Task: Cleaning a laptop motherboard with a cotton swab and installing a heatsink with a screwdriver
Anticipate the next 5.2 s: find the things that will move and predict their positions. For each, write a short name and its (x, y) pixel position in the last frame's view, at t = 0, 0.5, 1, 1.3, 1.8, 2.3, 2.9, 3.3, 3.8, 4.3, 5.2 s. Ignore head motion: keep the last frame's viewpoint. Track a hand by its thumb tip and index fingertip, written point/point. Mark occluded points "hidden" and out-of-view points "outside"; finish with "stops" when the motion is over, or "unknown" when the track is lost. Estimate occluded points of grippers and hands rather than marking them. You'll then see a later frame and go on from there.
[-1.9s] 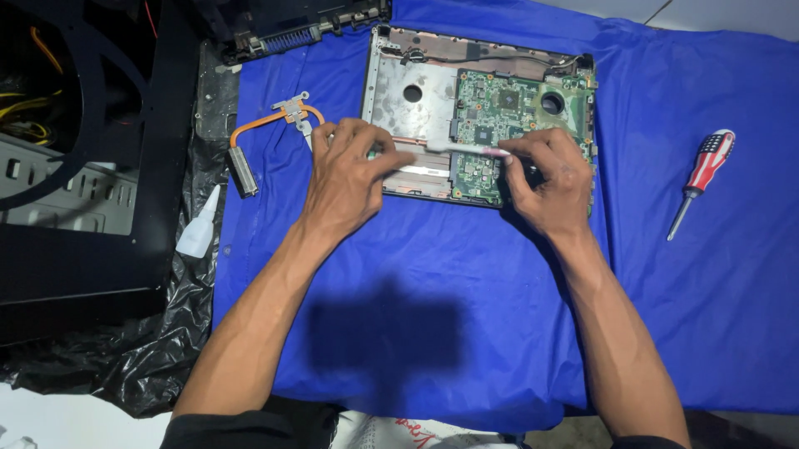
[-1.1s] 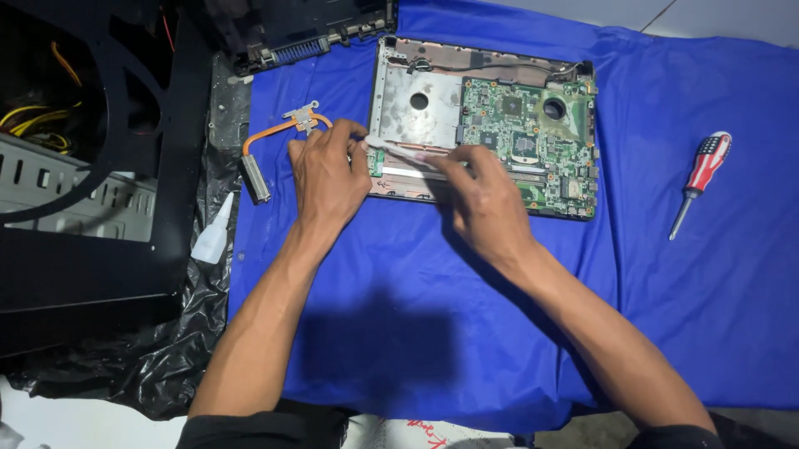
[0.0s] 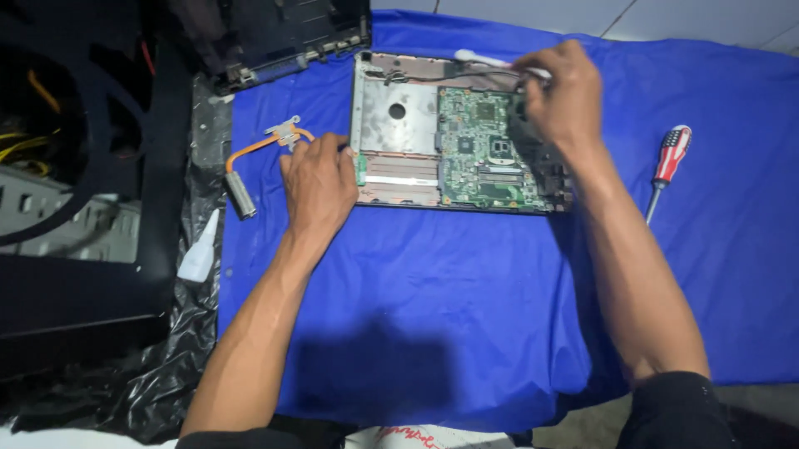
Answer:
pink and white toothbrush: (512, 66) (587, 105) (584, 112) (607, 127) (620, 123) (616, 190) (601, 205) (601, 205) (601, 205) (601, 205) (597, 188)
heatsink with copper pipe: (271, 138) (271, 138) (271, 138) (271, 138) (271, 138) (271, 138) (271, 138) (271, 138) (271, 138) (292, 138) (279, 125)
red and white screwdriver: (665, 168) (665, 168) (665, 168) (665, 168) (665, 168) (665, 168) (679, 154) (640, 131) (590, 153) (664, 120) (691, 127)
left hand: (347, 155)/(345, 146) (351, 154)/(350, 146) (350, 152)/(349, 143) (350, 151)/(348, 142) (347, 152)/(347, 147) (346, 151)/(346, 144) (372, 158)/(346, 145) (370, 159)/(349, 143) (367, 159)/(345, 143) (296, 157)/(284, 120) (296, 119)/(281, 121)
right hand: (532, 80)/(514, 63) (610, 121)/(603, 110) (609, 128)/(600, 120) (633, 133)/(628, 134) (667, 133)/(649, 124) (649, 127)/(648, 144) (654, 143)/(702, 123) (633, 113)/(660, 93) (565, 145)/(586, 129) (642, 116)/(688, 77) (598, 154)/(628, 158)

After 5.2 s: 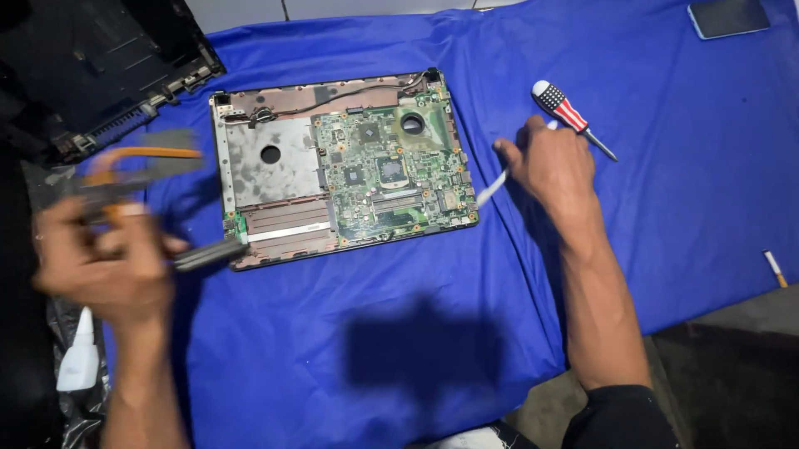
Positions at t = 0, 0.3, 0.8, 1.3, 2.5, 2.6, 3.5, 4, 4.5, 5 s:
pink and white toothbrush: (504, 177) (506, 140) (423, 159) (431, 128) (359, 193) (361, 190) (367, 177) (364, 177) (372, 195) (378, 170)
heatsink with copper pipe: (119, 200) (227, 212) (294, 227) (292, 223) (306, 235) (298, 228) (224, 221) (219, 224) (228, 226) (217, 222)
left hand: (126, 199)/(109, 205) (232, 213)/(225, 208) (294, 228)/(293, 209) (294, 224)/(290, 201) (357, 270)/(370, 239) (354, 263)/(362, 237) (277, 218)/(282, 182) (280, 220)/(281, 185) (295, 227)/(294, 191) (280, 223)/(282, 186)
right hand: (497, 143)/(529, 141) (499, 128)/(502, 118) (423, 165)/(416, 151) (434, 180)/(406, 150) (372, 212)/(354, 200) (370, 214)/(352, 199) (386, 186)/(376, 181) (395, 186)/(372, 172) (389, 193)/(370, 189) (403, 174)/(384, 164)

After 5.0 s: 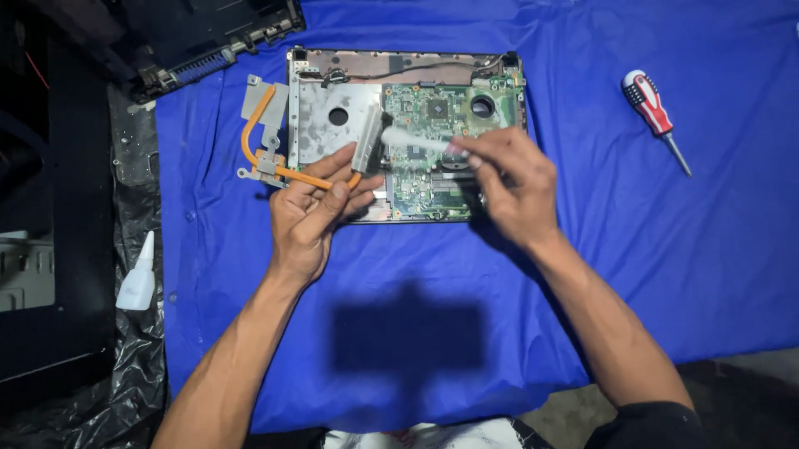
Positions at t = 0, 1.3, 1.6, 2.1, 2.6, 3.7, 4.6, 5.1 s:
pink and white toothbrush: (447, 147) (452, 156) (448, 155) (455, 144) (458, 132) (489, 132) (497, 157) (582, 84)
heatsink with copper pipe: (287, 173) (274, 159) (273, 159) (288, 165) (310, 159) (297, 133) (296, 119) (285, 122)
left hand: (346, 183)/(351, 149) (332, 168)/(343, 156) (330, 170)/(335, 145) (344, 178)/(353, 158) (358, 188)/(372, 173) (284, 157)/(295, 137) (322, 176)/(293, 120) (319, 184)/(268, 110)
right hand: (473, 155)/(457, 141) (475, 158)/(467, 146) (467, 160)/(459, 148) (477, 151)/(469, 140) (479, 139)/(476, 130) (509, 128)/(510, 129) (519, 120)/(536, 145) (615, 87)/(592, 113)

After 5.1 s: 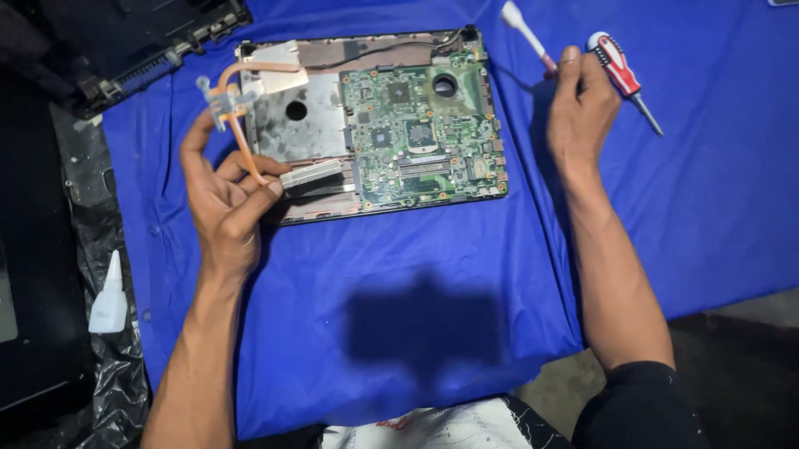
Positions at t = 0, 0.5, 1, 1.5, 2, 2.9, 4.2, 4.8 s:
pink and white toothbrush: (542, 54) (493, 138) (542, 94) (603, 72) (516, 62) (468, 89) (464, 96) (469, 96)
heatsink with copper pipe: (235, 125) (247, 113) (428, 97) (467, 135) (453, 125) (440, 129) stops
left hand: (279, 186)/(215, 114) (330, 166)/(256, 96) (420, 111)/(434, 99) (420, 143)/(414, 86) (405, 138)/(410, 97) (407, 148)/(411, 113) stops
right hand: (574, 53)/(556, 82) (461, 126)/(470, 106) (501, 109)/(501, 86) (542, 91)/(530, 37) (507, 82)/(511, 46) (475, 105)/(494, 65) (479, 101)/(492, 64) (482, 103)/(496, 63)

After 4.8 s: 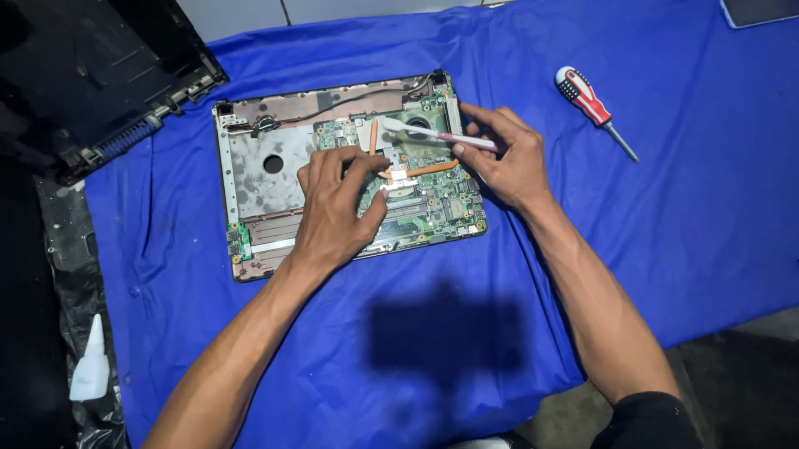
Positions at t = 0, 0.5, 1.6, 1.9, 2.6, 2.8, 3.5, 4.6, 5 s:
pink and white toothbrush: (443, 136) (444, 135) (446, 126) (490, 95) (456, 88) stops
red and white screwdriver: (595, 110) (595, 110) (595, 110) (595, 110) (595, 110) (580, 95) (575, 101) (494, 130) (449, 140)
right hand: (454, 145)/(464, 107) (455, 144)/(463, 109) (456, 139)/(461, 116) (501, 116)/(505, 102) (548, 101)/(562, 87) (559, 112)/(588, 70) (565, 113)/(578, 81) (500, 121)/(558, 67) (441, 135)/(491, 74)

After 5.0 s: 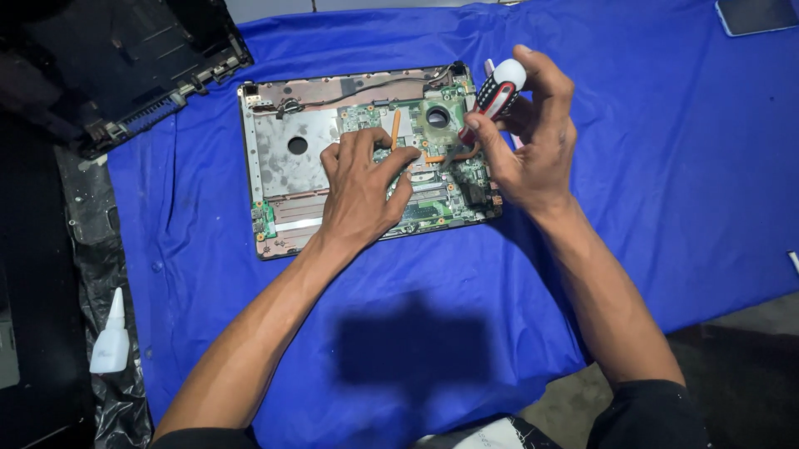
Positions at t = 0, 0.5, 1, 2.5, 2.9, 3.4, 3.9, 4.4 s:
red and white screwdriver: (481, 118) (447, 145) (446, 152) hidden hidden hidden (479, 190) (546, 121)
right hand: (470, 115)/(525, 57) (466, 111)/(522, 55) (466, 115)/(526, 51) (475, 95)/(477, 44) (494, 90)/(475, 49) (478, 97)/(501, 96) (484, 93)/(519, 19) (556, 88)/(578, 60)

